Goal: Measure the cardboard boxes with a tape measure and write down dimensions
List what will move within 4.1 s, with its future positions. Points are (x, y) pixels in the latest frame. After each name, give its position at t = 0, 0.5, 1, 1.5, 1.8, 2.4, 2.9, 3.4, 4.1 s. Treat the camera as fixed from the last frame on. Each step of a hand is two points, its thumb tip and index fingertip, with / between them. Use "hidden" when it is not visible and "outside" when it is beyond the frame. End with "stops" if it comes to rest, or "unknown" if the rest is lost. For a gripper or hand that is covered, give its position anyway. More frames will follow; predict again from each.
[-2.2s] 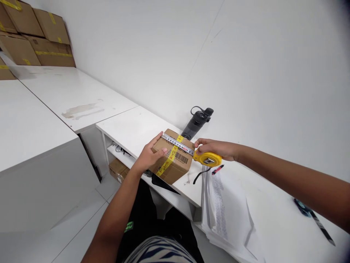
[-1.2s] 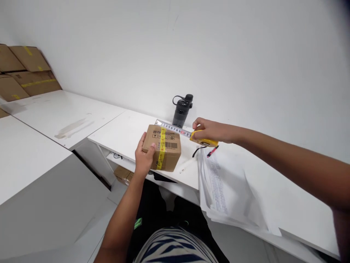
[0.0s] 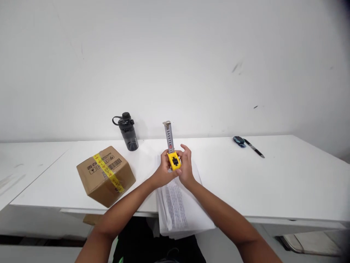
yellow tape measure: (174, 161) (167, 157) (165, 155) (162, 154) (157, 151) (165, 156) stops
red and black pen: (179, 156) (179, 156) (188, 159) (202, 164) (195, 169) (194, 169) (193, 168) (191, 166) (188, 164)
left hand: (183, 172)/(174, 151) (173, 164)/(163, 151) (171, 161)/(161, 149) (169, 159)/(159, 147) (165, 154)/(152, 143) (172, 160)/(163, 148) (174, 163)/(166, 150) stops
right hand: (187, 150)/(181, 145) (183, 149)/(181, 143) (176, 155)/(172, 154) (184, 156)/(183, 163) (176, 166)/(182, 174) stops

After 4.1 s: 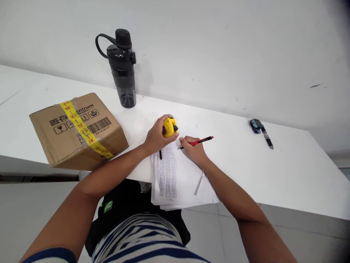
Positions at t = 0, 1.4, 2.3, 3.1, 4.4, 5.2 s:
small cardboard box with yellow tape: (79, 131) (79, 131) (79, 131) (79, 131) (82, 151) (95, 153)
yellow tape measure: (170, 126) (168, 126) (130, 117) (121, 120) (127, 124) (153, 140)
red and black pen: (197, 142) (165, 156) stops
left hand: (177, 135)/(169, 117) (178, 132)/(167, 115) outside (18, 143)/(23, 162) (59, 121)/(48, 136) (88, 185)/(90, 148)
right hand: (179, 139)/(184, 149) (170, 151)/(177, 119) (134, 129)/(131, 114) (116, 138)/(125, 118) (112, 136)/(130, 102) (139, 157)/(162, 117)

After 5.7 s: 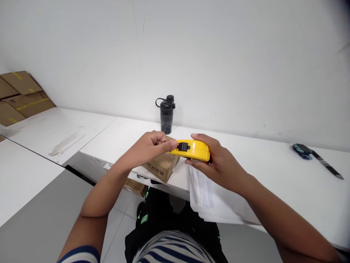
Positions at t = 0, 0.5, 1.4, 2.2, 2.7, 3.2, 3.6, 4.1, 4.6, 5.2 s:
yellow tape measure: (191, 150) (190, 152) (204, 196) (204, 151) (197, 148) (199, 150) (198, 149) (200, 150) stops
red and black pen: (202, 152) (202, 152) (202, 152) (219, 155) (228, 156) (227, 157) (226, 158) (227, 158) stops
left hand: (177, 141)/(163, 150) (148, 136)/(143, 142) (191, 183)/(181, 193) (210, 153)/(201, 151) (203, 150)/(194, 149) (206, 155)/(196, 147) (203, 152)/(192, 145) (203, 151)/(199, 144) (203, 150)/(201, 144) (203, 150)/(203, 143)
right hand: (188, 161)/(190, 135) (187, 158)/(187, 143) (206, 200)/(211, 183) (213, 146)/(210, 143) (221, 148)/(213, 157) (211, 153)/(217, 163) (211, 154)/(215, 164) (212, 153)/(215, 163) stops

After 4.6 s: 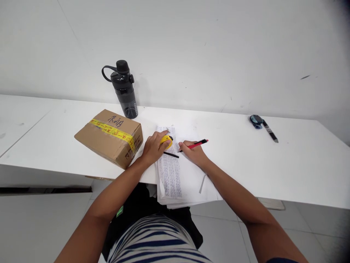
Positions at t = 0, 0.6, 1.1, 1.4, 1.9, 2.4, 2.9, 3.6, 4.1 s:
yellow tape measure: (167, 141) (168, 141) (168, 142) (167, 142) (164, 142) (164, 142) (164, 143) (152, 156) (88, 188)
red and black pen: (194, 145) (195, 145) (194, 144) (201, 144) (200, 144) (195, 145) (182, 138) hidden hidden
left hand: (169, 141)/(167, 132) (169, 141)/(169, 131) (169, 140)/(169, 128) (167, 141)/(169, 131) (165, 141)/(166, 133) (167, 143)/(166, 136) (166, 141)/(163, 131) (153, 173)/(147, 157) (66, 188)/(66, 189)
right hand: (179, 143)/(182, 152) (181, 142)/(184, 152) (180, 142)/(182, 151) (188, 135)/(186, 141) (186, 135)/(185, 141) (185, 138)/(183, 137) (189, 136)/(187, 131) (156, 167)/(153, 147) (106, 184)/(72, 186)

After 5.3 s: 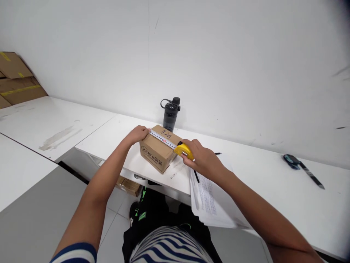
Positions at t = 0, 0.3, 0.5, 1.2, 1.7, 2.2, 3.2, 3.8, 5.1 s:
yellow tape measure: (184, 150) (183, 163) (192, 160) (175, 127) (176, 127) (166, 145) (177, 139) (205, 149) (215, 213)
left hand: (152, 131)/(148, 136) (144, 118)/(144, 119) (135, 123)/(133, 130) (152, 147)/(137, 147) (151, 146)/(137, 146) (154, 153)/(148, 144) (154, 139)/(151, 136) (142, 127)/(139, 134) (195, 213)/(196, 197)
right hand: (185, 156)/(182, 143) (182, 168)/(181, 153) (191, 167)/(191, 149) (181, 127)/(174, 124) (184, 127)/(176, 121) (179, 143)/(171, 139) (175, 148)/(178, 132) (204, 155)/(203, 141) (226, 210)/(233, 211)

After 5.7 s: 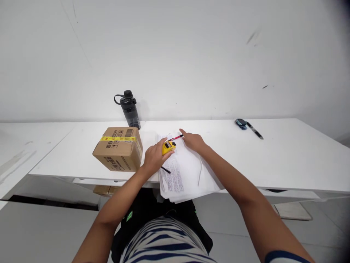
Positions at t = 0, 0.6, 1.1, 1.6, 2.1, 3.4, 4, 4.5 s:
red and black pen: (176, 137) (193, 144) (188, 147) stops
left hand: (172, 152)/(166, 140) (168, 145)/(165, 141) stops
right hand: (183, 138)/(181, 132) (184, 136)/(179, 146) (175, 147)/(182, 154) (175, 147)/(183, 154) (176, 147)/(184, 153) (176, 148)/(184, 154) (176, 143)/(180, 153) (176, 143)/(175, 150)

